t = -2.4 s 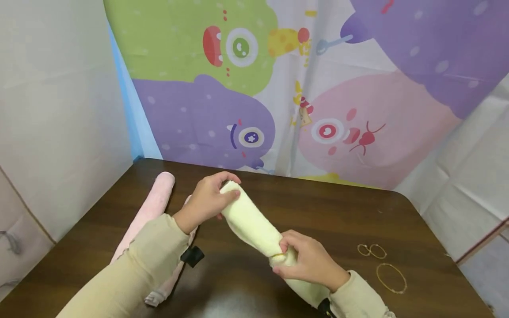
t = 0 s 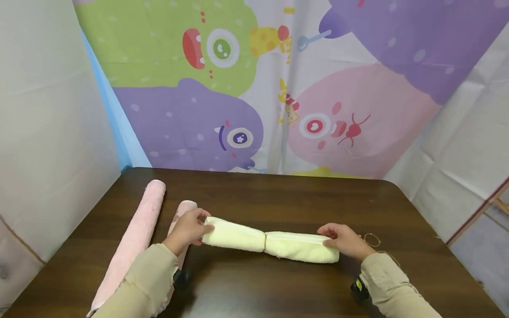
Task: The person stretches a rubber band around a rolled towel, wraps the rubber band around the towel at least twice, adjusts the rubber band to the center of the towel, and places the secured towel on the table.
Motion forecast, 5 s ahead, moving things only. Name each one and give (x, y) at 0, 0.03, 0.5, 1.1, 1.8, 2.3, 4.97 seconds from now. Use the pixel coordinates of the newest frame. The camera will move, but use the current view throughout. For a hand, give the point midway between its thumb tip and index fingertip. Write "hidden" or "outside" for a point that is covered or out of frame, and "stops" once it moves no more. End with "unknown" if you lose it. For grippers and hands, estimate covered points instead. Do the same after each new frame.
rolled yellow towel with rubber band: (269, 242) (269, 243) (268, 243) (267, 224) (264, 209) stops
left hand: (212, 220) (211, 221) (210, 227) (215, 208) (214, 198) (200, 192) (186, 226)
right hand: (314, 235) (314, 234) (323, 238) (319, 214) (314, 205) (325, 200) (378, 267)

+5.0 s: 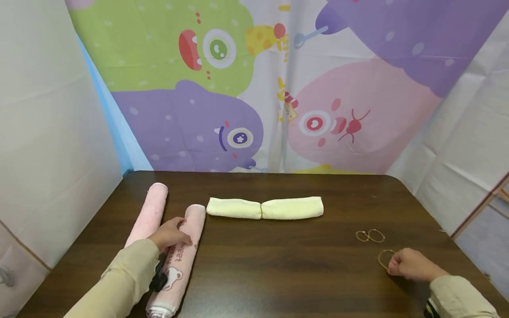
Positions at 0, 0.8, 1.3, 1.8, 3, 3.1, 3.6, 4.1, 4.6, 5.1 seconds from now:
rolled pink towel with bear print: (181, 256) (204, 246) (238, 251) (246, 260) (248, 257) (249, 251) (249, 249) (239, 242) stops
yellow rubber band: (388, 261) (347, 224) (305, 234) (293, 230) (269, 215) (269, 215) (269, 205) (267, 206) (266, 212) (278, 208)
left hand: (189, 228) (220, 220) (246, 238) (259, 241) (257, 221) (257, 220) (257, 206) (248, 200) (248, 203) (251, 204)
right hand: (382, 263) (344, 217) (305, 221) (286, 219) (276, 222) (277, 220) (281, 212) (281, 224) (280, 226) (302, 210)

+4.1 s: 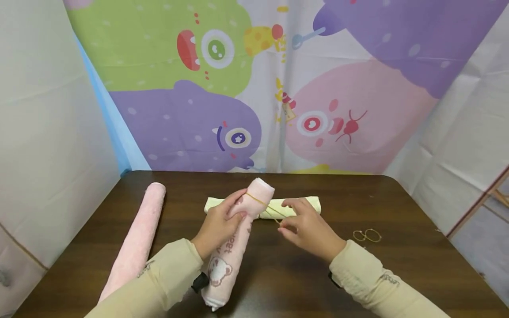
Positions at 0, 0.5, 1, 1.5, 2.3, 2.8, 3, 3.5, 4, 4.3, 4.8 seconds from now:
rolled pink towel with bear print: (237, 242) (237, 246) (235, 245) (248, 250) (271, 241) (271, 227) (249, 263) (261, 260) (273, 229) (275, 234) (278, 254)
yellow rubber band: (265, 206) (263, 212) (276, 207) (279, 211) (284, 248) (281, 248) (285, 242) (283, 229) (258, 190) (255, 207) (253, 238)
left hand: (246, 200) (246, 203) (249, 204) (256, 204) (267, 233) (265, 235) (265, 243) (269, 230) (259, 199) (253, 203) (247, 237)
right hand: (278, 224) (277, 226) (300, 210) (281, 218) (279, 243) (277, 239) (279, 235) (282, 222) (271, 238) (278, 249) (292, 260)

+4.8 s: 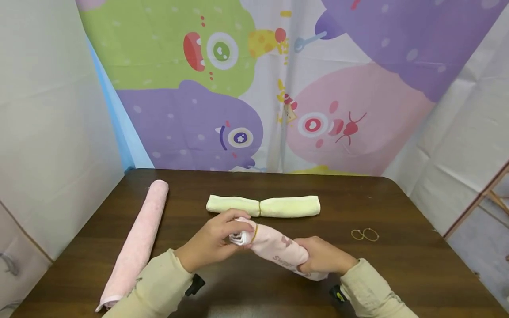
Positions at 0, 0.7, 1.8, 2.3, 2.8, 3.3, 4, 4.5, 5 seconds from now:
rolled pink towel with bear print: (278, 249) (280, 257) (272, 254) (280, 263) (277, 265) (277, 267) (270, 257) (270, 258) (267, 263)
yellow rubber band: (254, 233) (252, 231) (261, 247) (269, 242) (251, 240) (251, 247) (269, 251) (261, 252) (253, 253)
left hand: (250, 232) (248, 216) (241, 209) (252, 236) (249, 224) (248, 224) (241, 216) (251, 216) (250, 214)
right hand: (292, 256) (264, 227) (270, 247) (267, 234) (256, 231) (253, 238) (272, 244) unknown

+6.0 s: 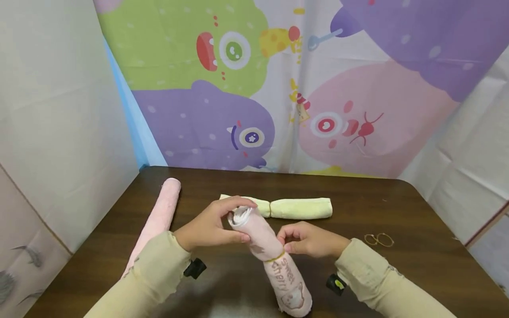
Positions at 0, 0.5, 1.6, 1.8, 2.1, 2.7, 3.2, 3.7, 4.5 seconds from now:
rolled pink towel with bear print: (274, 260) (270, 253) (272, 250) (281, 246) (279, 245) (270, 251) (264, 253) (281, 243) (275, 251)
yellow rubber band: (275, 257) (268, 246) (275, 249) (283, 243) (279, 243) (263, 246) (261, 253) (282, 243) (273, 254)
left hand: (252, 217) (249, 203) (246, 199) (248, 204) (257, 210) (257, 204) (249, 197) (249, 205) (253, 211)
right hand: (277, 244) (270, 233) (276, 256) (282, 242) (277, 235) (265, 240) (267, 252) (284, 235) (272, 245)

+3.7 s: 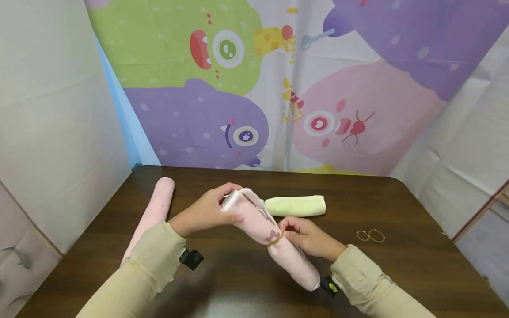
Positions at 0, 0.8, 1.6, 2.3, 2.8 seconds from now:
rolled pink towel with bear print: (275, 240) (269, 248) (266, 219) (268, 226) (268, 226)
yellow rubber band: (276, 240) (267, 251) (276, 225) (273, 226) (272, 226)
left hand: (243, 203) (247, 209) (236, 190) (227, 206) (230, 210)
right hand: (278, 232) (267, 243) (281, 232) (293, 221) (303, 216)

